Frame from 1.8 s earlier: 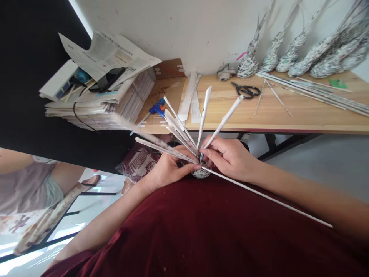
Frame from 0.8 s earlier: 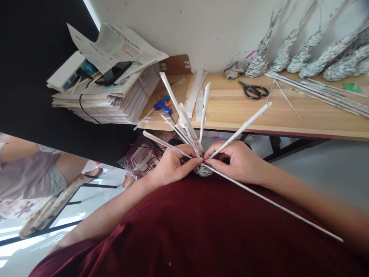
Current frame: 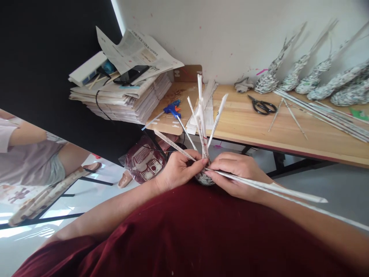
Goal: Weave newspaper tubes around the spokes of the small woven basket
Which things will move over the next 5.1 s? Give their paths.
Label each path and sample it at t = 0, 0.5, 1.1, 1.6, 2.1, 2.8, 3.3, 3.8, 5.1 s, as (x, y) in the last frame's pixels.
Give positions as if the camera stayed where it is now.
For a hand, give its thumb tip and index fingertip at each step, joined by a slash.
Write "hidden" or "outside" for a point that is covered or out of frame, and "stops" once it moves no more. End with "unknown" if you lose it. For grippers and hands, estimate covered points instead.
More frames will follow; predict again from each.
left hand: (208, 161)/(204, 168) (208, 160)/(205, 167) (209, 167)/(206, 170) (209, 169)/(207, 173) (204, 169)/(206, 171) (206, 168)/(212, 166) (206, 163)/(204, 164) (206, 170)/(202, 167) (212, 171)/(209, 168)
right hand: (210, 172)/(208, 176) (213, 172)/(214, 182) (212, 167)/(211, 171) (212, 169)/(212, 171) (217, 166)/(219, 171) (208, 161)/(213, 162) (217, 167)/(222, 172) (213, 166)/(212, 167) (210, 165)/(209, 168)

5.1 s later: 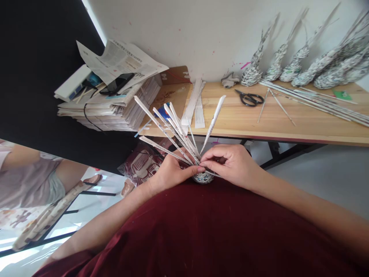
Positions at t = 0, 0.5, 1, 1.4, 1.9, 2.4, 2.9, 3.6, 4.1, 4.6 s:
left hand: (204, 169)/(202, 166) (204, 168)/(202, 168) (204, 169)/(202, 169) (202, 167)/(202, 169) (198, 170)/(202, 175) (203, 165)/(203, 168) (204, 167)/(205, 167) (204, 168)/(202, 165) (203, 165)/(200, 162) (201, 170)/(204, 165)
right hand: (203, 163)/(202, 166) (206, 160)/(201, 157) (203, 162)/(207, 163) (208, 163)/(209, 167) (206, 163)/(208, 167) (213, 174)/(208, 170) (205, 160)/(208, 162) (208, 155)/(213, 160) (207, 169)/(213, 168) (205, 164)/(204, 164)

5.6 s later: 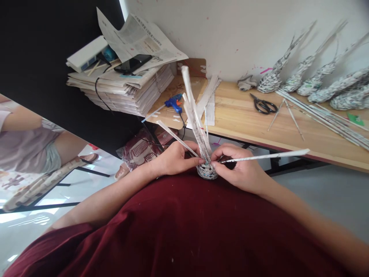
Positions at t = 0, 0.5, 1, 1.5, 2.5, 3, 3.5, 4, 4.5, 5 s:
left hand: (206, 162)/(205, 162) (207, 164)/(207, 161) (204, 164)/(207, 162) (203, 164)/(206, 162) (208, 159)/(205, 160) (198, 151)/(188, 153) (199, 160)/(210, 144) (201, 163)/(208, 161) (208, 167)/(209, 160) (204, 161)/(205, 162)
right hand: (215, 164)/(213, 164) (213, 163)/(212, 164) (212, 161)/(214, 164) (208, 163)/(209, 164) (208, 162)/(211, 166) (207, 161)/(207, 165) (206, 163)/(206, 168) (209, 164)/(206, 165) (213, 164)/(212, 163) (214, 168)/(213, 171)

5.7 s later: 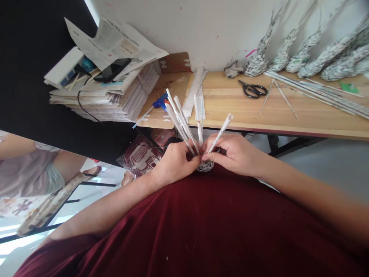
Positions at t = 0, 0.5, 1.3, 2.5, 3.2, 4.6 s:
right hand: (202, 157)/(207, 158) (197, 148)/(203, 153) (206, 157)/(207, 157) (202, 156)/(201, 161) (208, 158)/(205, 163) (204, 153)/(205, 156)

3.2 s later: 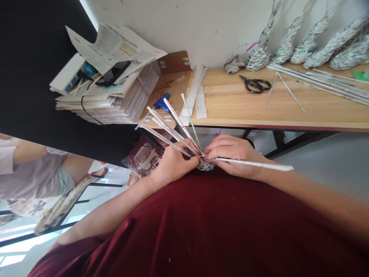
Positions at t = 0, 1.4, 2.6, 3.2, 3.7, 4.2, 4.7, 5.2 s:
left hand: (200, 157)/(198, 156) (203, 156)/(199, 154) (201, 153)/(201, 154) (202, 157)/(200, 157) (201, 150)/(196, 150) (203, 160)/(196, 147) (204, 158)/(196, 151) (203, 153)/(197, 151)
right hand: (210, 158)/(207, 162) (206, 152)/(207, 155) (204, 153)/(203, 153) (205, 152)/(205, 157) (212, 153)/(209, 153) (208, 156)/(210, 154) (206, 156)/(205, 149) (206, 156)/(206, 156)

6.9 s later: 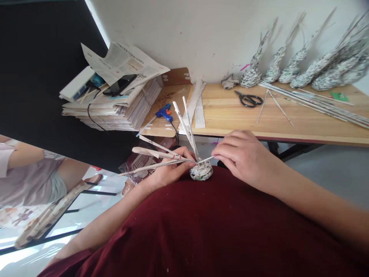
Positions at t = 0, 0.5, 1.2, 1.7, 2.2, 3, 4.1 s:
left hand: (196, 163)/(192, 165) (198, 164)/(192, 164) (201, 164)/(193, 163) (202, 163)/(196, 163) (203, 164)/(198, 160) stops
right hand: (216, 154)/(213, 160) (215, 150)/(216, 156) (209, 162)/(204, 156) (202, 163)/(204, 164) (207, 160)/(202, 162) (207, 158)/(203, 161) (207, 164)/(206, 157)

